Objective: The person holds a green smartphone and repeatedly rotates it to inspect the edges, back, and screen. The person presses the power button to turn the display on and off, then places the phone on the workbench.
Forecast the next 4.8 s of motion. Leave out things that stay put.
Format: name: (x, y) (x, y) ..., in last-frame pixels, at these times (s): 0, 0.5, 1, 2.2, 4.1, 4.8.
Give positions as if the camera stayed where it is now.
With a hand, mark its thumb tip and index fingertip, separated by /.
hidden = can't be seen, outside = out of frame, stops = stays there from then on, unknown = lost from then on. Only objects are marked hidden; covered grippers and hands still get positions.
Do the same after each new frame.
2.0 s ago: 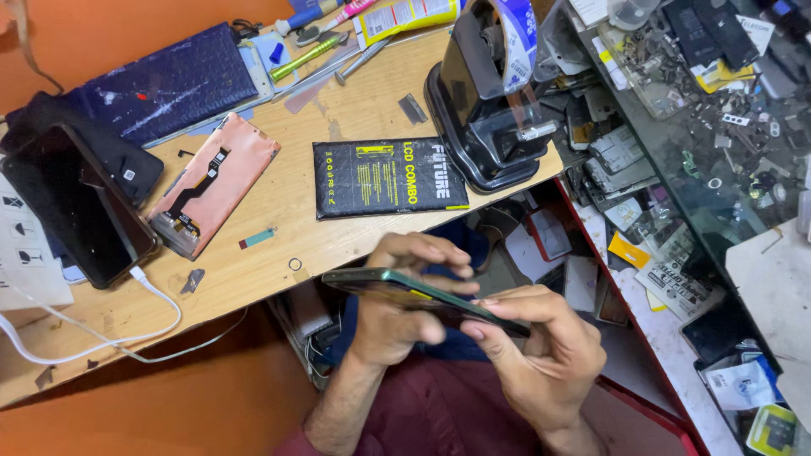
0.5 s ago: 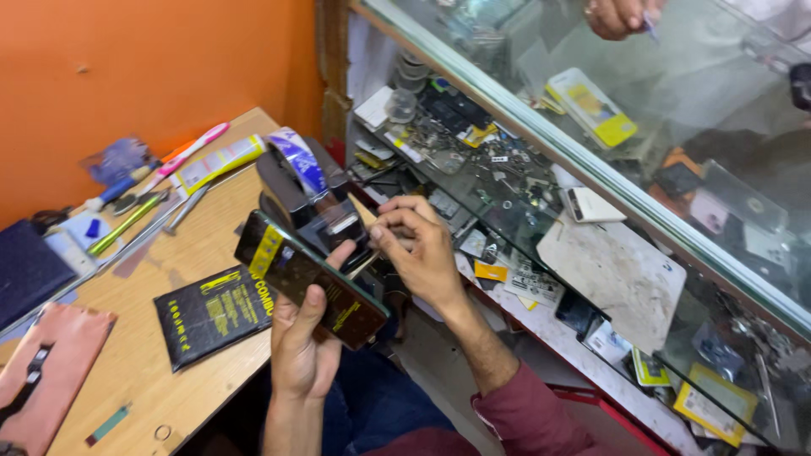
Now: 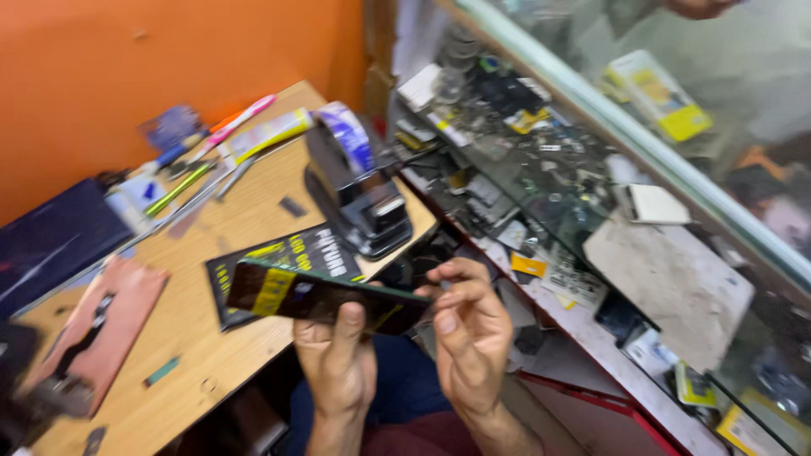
green smartphone: (329, 299) (280, 334) (265, 343) hidden hidden (217, 345)
strip of clear tape: (433, 289) (368, 314) hidden hidden hidden hidden
left hand: (355, 306)/(352, 287) (309, 337)/(311, 311) (301, 343)/(303, 318) (212, 275)/(198, 260) (234, 269)/(189, 243) (223, 372)/(240, 333)
right hand: (440, 316)/(442, 303) (365, 331)/(375, 320) (340, 327)/(360, 315) (337, 355)/(343, 351) unknown

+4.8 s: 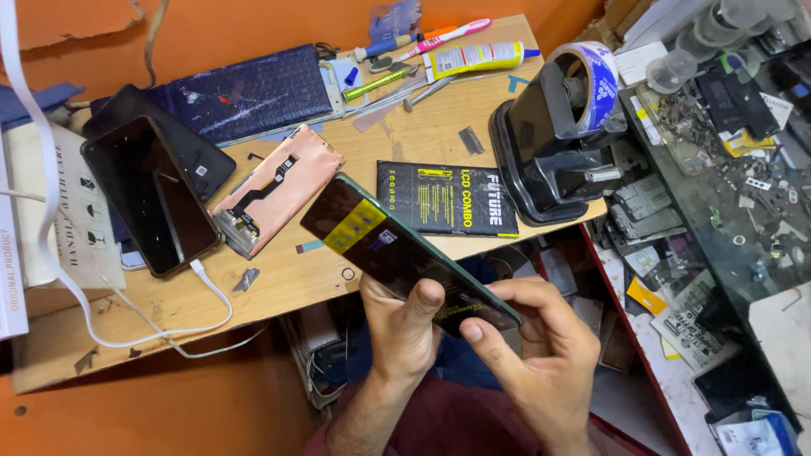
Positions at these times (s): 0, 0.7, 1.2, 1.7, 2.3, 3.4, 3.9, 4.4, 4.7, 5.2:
green smartphone: (408, 258) (425, 290) (469, 315) (471, 301) (530, 329) (549, 324) (544, 318) (499, 251) (523, 236) (561, 226)
left hand: (432, 288)/(430, 255) (463, 332)/(447, 308) (444, 344)/(476, 317) (490, 334)/(494, 303) (496, 326)/(490, 328) (541, 347)/(565, 318) (547, 362)/(527, 289) (519, 278)/(511, 257) (554, 257)/(546, 238) (571, 227)/(586, 200)
right hand: (468, 327)/(490, 290) (484, 327)/(508, 304) (482, 348)/(517, 317) (524, 353)/(562, 305) (560, 363)/(581, 335) (567, 357)/(595, 334) (581, 333)/(604, 317) (550, 292)/(566, 279) (571, 280)/(583, 267) (616, 159)/(605, 160)

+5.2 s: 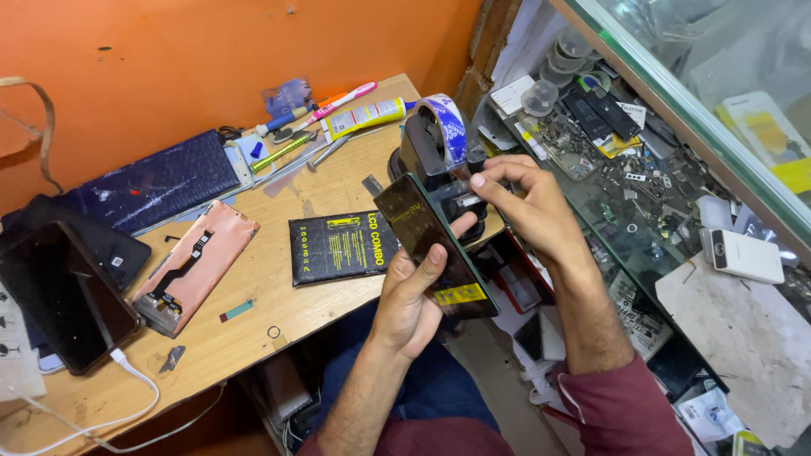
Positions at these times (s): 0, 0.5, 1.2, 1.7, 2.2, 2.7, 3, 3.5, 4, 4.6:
green smartphone: (435, 247) (432, 245) (368, 277) (357, 283) (356, 276) (357, 291) (361, 303) (396, 320) (426, 268) (426, 248)
strip of clear tape: hidden (482, 222) (445, 329) (410, 324) (408, 323) hidden hidden hidden hidden hidden
left hand: (438, 247)/(454, 221) (431, 247)/(446, 219) (399, 288)/(386, 264) (386, 298)/(375, 277) (388, 295)/(376, 276) (379, 305)/(376, 281) (371, 312)/(366, 275) (381, 330)/(403, 302) (436, 266)/(438, 238) (432, 242)/(436, 216)
right hand: (479, 182)/(476, 183) (493, 219)/(492, 219) (452, 347)/(457, 329) (420, 330)/(416, 313) (397, 328)/(406, 269) (435, 319)/(436, 323) (424, 338)/(431, 348) (426, 366)/(408, 298) (487, 191)/(484, 185) (496, 216)/(498, 217)

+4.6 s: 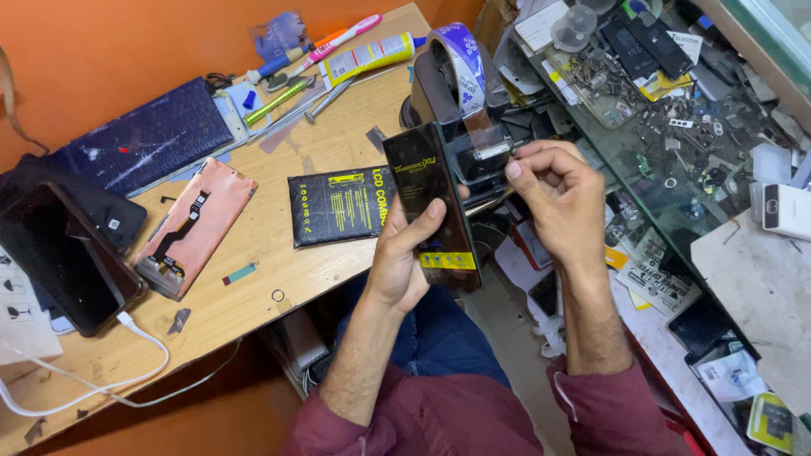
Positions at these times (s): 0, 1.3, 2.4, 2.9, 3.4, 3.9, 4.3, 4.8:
green smartphone: (432, 209) (422, 248) (426, 311) (421, 333) (428, 291) (417, 310) (432, 293) (469, 276)
strip of clear tape: (507, 172) (463, 259) hidden hidden hidden hidden hidden hidden
left hand: (438, 204)/(444, 174) (451, 268)/(428, 216) (404, 311)/(464, 280) (398, 322)/(468, 281) (445, 317)/(426, 240) (432, 322)/(429, 290) (436, 279)/(435, 256) (474, 223)/(490, 173)
right hand: (512, 173)/(514, 174) (469, 269)/(483, 245) (426, 340)/(454, 193) (422, 352)/(428, 220) (452, 317)/(458, 267) (444, 322)/(454, 302) (489, 248)/(490, 236) (511, 142)/(511, 140)

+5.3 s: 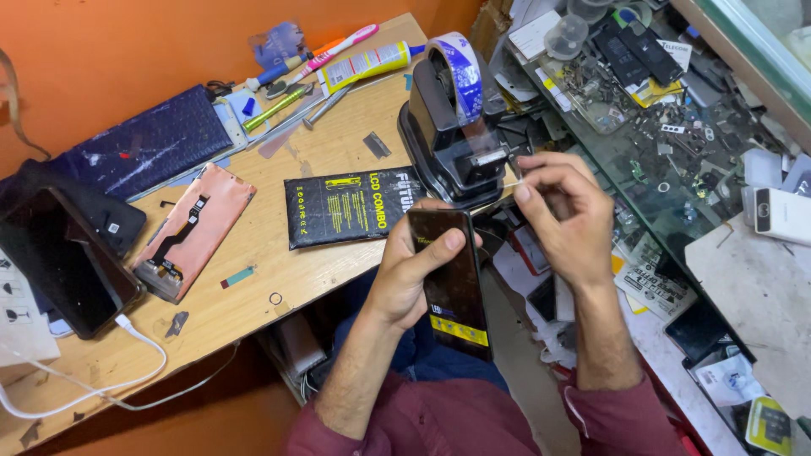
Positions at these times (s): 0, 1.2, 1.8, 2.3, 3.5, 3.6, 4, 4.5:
green smartphone: (450, 284) (428, 290) (423, 347) (410, 371) (433, 316) (435, 318) (444, 307) (452, 272)
strip of clear tape: (513, 177) (465, 254) (446, 285) hidden hidden hidden hidden hidden
left hand: (458, 234)/(460, 212) (459, 274)/(438, 246) (430, 284)/(437, 282) (412, 302)/(453, 307) (451, 303)/(422, 268) (451, 304)/(427, 268) (453, 307)/(436, 283) (439, 225)/(453, 209)
right hand: (518, 191)/(519, 188) (478, 260)/(481, 243) (453, 299)/(456, 255) (439, 317)/(434, 264) (471, 298)/(467, 266) (473, 295)/(471, 272) (472, 297)/(474, 270) (506, 143)/(501, 140)

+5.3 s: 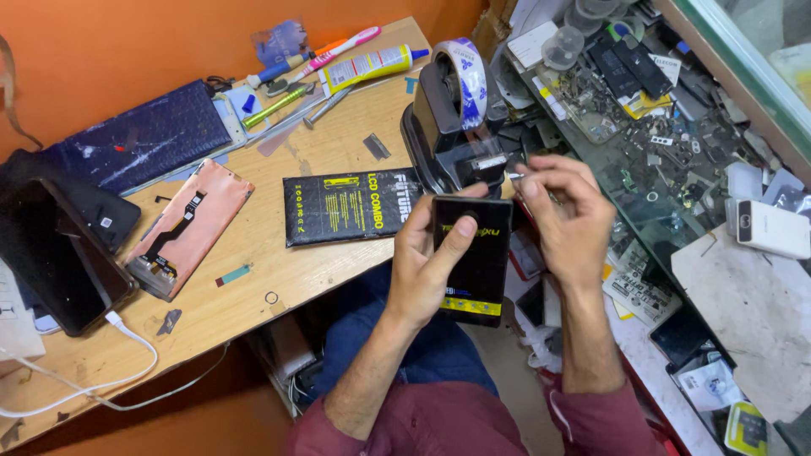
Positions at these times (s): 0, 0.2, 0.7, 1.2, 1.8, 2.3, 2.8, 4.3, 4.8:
green smartphone: (471, 260) (470, 257) (455, 267) (442, 279) (422, 329) (420, 368) (443, 379) (480, 244) (492, 264)
strip of clear tape: (517, 180) (529, 217) (495, 223) hidden hidden hidden hidden hidden hidden
strip of clear tape: hidden hidden hidden hidden hidden hidden hidden (508, 172) (537, 223)
left hand: (468, 222)/(473, 201) (472, 233)/(466, 221) (470, 248)/(453, 232) (471, 268)/(439, 256) (464, 345)/(443, 334) (461, 407)/(461, 417) (460, 401)/(444, 398) (446, 201)/(455, 198) (477, 237)/(476, 224)
right hand: (528, 180)/(525, 177) (541, 235)/(542, 222) (486, 231)/(502, 226) (485, 240)/(486, 218) (478, 313)/(484, 311) (482, 382)/(455, 350) (523, 445)/(486, 380) (511, 188)/(507, 191) (541, 240)/(541, 233)

